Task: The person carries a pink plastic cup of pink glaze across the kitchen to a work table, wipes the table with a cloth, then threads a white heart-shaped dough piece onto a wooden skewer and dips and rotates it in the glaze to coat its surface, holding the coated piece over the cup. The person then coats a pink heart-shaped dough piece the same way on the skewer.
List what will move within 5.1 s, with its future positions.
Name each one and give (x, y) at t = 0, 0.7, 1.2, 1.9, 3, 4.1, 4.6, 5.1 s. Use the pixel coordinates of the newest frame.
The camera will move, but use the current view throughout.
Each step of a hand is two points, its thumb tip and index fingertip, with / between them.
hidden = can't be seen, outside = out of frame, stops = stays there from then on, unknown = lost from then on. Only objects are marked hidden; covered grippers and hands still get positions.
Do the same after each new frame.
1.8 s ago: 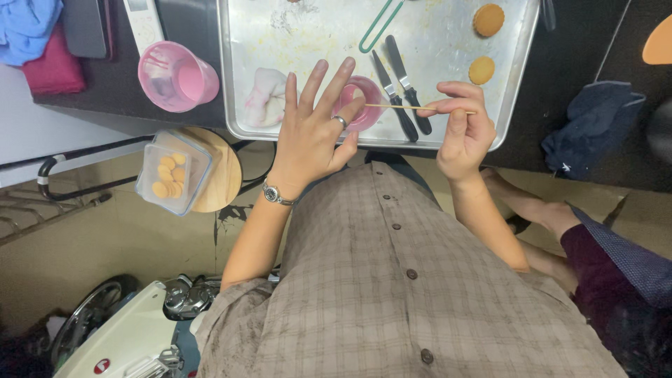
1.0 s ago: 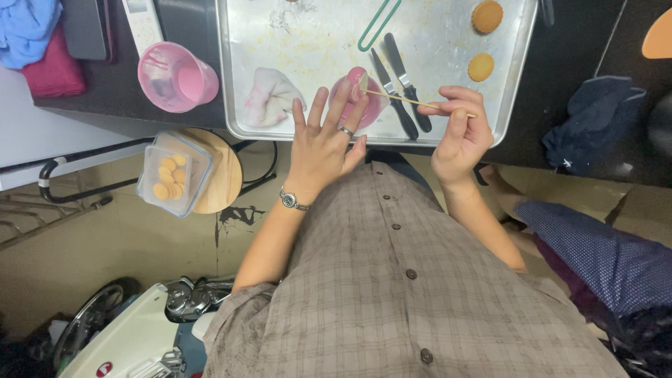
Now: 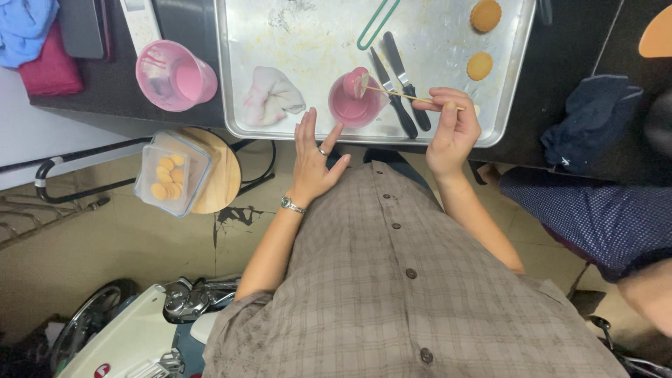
pink glazed heart-shaped dough piece: (357, 83) (348, 88) (344, 86) (337, 88) (331, 86) (373, 111) (384, 122) (358, 140)
wooden skewer: (415, 98) (394, 115) (389, 118) (381, 121) (388, 111) (400, 101) (406, 96) (397, 102)
left hand: (348, 157)/(341, 124) (354, 126)/(351, 89) (352, 126)/(349, 86) (348, 134)/(340, 99) (338, 159)/(331, 125) (320, 168)/(302, 135) (311, 161)/(284, 124) (309, 160)/(279, 121)
right hand: (451, 103)/(436, 102) (420, 125)/(411, 117) (411, 131)/(407, 122) (409, 137)/(405, 128) (429, 125)/(417, 120) (418, 94)/(407, 95) (422, 84)/(409, 83) (429, 76)/(418, 79)

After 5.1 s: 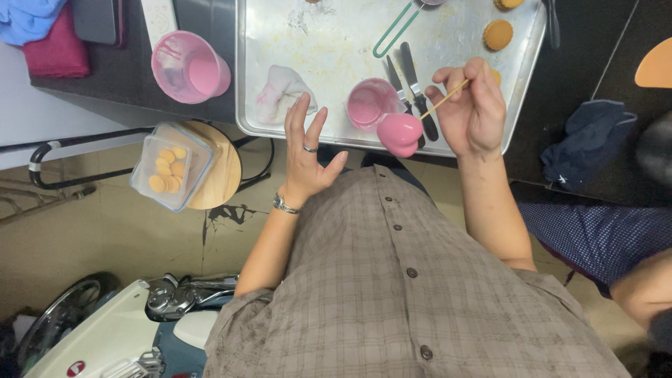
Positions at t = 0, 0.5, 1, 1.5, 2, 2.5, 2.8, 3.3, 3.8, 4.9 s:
pink glazed heart-shaped dough piece: (400, 133) (378, 128) (381, 133) (429, 129) (451, 131) (388, 132) (411, 135) (416, 78) (429, 74) (399, 78)
wooden skewer: (445, 98) (453, 118) (453, 111) (458, 100) (468, 96) (454, 104) (458, 101) (454, 79) (467, 79) (455, 75)
left hand: (346, 151)/(324, 109) (333, 151)/(323, 111) (331, 159)/(333, 119) (341, 155)/(342, 118) (347, 150)/(345, 115) (335, 146)/(333, 112) (336, 146)/(335, 114) (338, 137)/(340, 108) (333, 129)/(335, 101) (327, 117)/(341, 101)
right hand: (482, 73)/(471, 75) (519, 109)/(504, 107) (515, 95)/(501, 94) (480, 86)/(472, 86) (483, 81)/(477, 83) (514, 83)/(500, 83) (495, 80)/(484, 82) (475, 77)/(467, 77) (483, 78)/(473, 75) (494, 72)/(481, 70)

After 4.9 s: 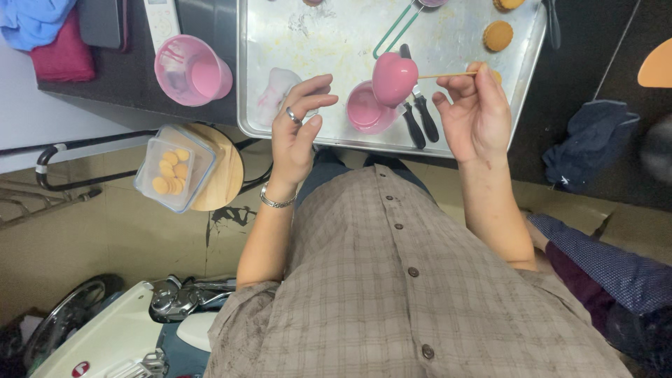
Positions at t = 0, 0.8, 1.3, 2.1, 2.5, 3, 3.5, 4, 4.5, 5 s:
pink glazed heart-shaped dough piece: (394, 79) (391, 77) (389, 77) (421, 80) (412, 100) (372, 138) (382, 143) (398, 127) (402, 115) (420, 113)
wooden skewer: (449, 75) (459, 77) (474, 81) (479, 77) (466, 82) (436, 102) (437, 106) (435, 91) (432, 85) (441, 83)
left hand: (321, 117)/(335, 100) (316, 115)/(330, 99) (315, 114)/(327, 98) (315, 114)/(327, 98) (320, 110)/(333, 94) (357, 98)/(385, 106) (373, 95)/(386, 131) (381, 81)/(397, 125) (373, 79)/(413, 100) (368, 83)/(388, 118)
right hand: (488, 71)/(475, 69) (519, 72)/(499, 73) (545, 81)/(517, 85) (520, 72)/(503, 76) (506, 69)/(489, 75) (495, 73)/(479, 81) (491, 75)/(476, 77) (469, 63)/(455, 68) (455, 67)/(443, 71) (455, 66)/(445, 71)

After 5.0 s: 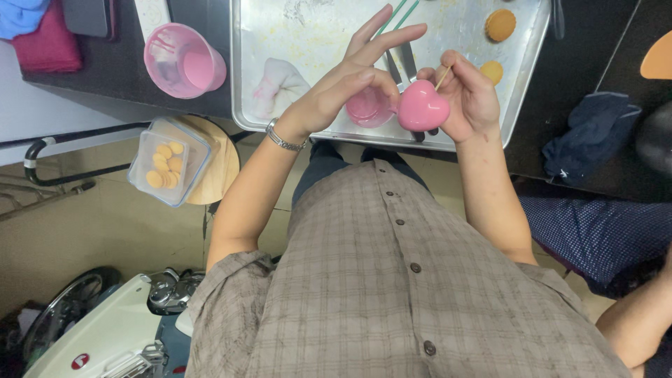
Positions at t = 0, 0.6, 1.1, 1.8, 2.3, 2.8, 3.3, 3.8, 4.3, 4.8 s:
pink glazed heart-shaped dough piece: (422, 106) (431, 95) (426, 90) (420, 80) (427, 85) (429, 77) (431, 61) (433, 54) (430, 48) (425, 51)
wooden skewer: (444, 76) (453, 74) (450, 71) (448, 66) (449, 59) (454, 54) (461, 51) stops
left hand: (369, 77)/(390, 113) (354, 129)/(366, 93) (321, 122)/(351, 102) (326, 126)/(334, 94) (356, 95)/(404, 75) (367, 103)/(413, 87) (375, 114)/(414, 79) (402, 125)/(412, 68) (417, 130)/(417, 74) (413, 131)/(414, 76)
right hand: (458, 58)/(448, 63) (468, 62)/(458, 64) (466, 60)/(456, 61) (465, 56)/(455, 58) (460, 49)/(449, 57) (467, 47)/(453, 49) (476, 44)/(458, 46) (480, 43)/(465, 43) (484, 43)/(473, 40) (485, 45)/(477, 42)

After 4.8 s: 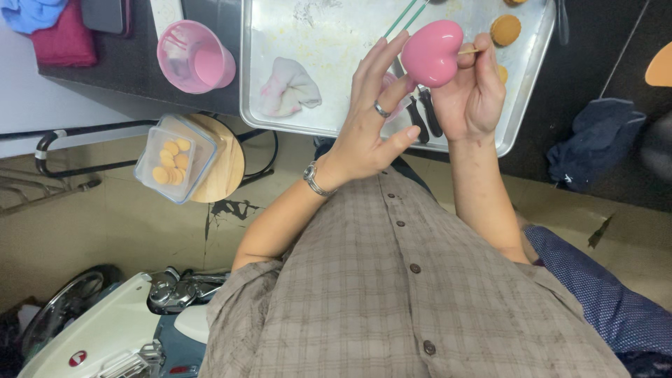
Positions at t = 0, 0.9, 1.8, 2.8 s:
pink glazed heart-shaped dough piece: (432, 54) (421, 71) (424, 68) (413, 62)
wooden skewer: (469, 51) (457, 70) (459, 70) (448, 69)
left hand: (418, 130)/(420, 76) (333, 117)/(366, 87) (313, 102)/(356, 78) (306, 111)/(342, 83)
right hand: (491, 49)/(483, 46) (483, 64)/(474, 65) (484, 67)/(475, 67) (474, 67)/(464, 69)

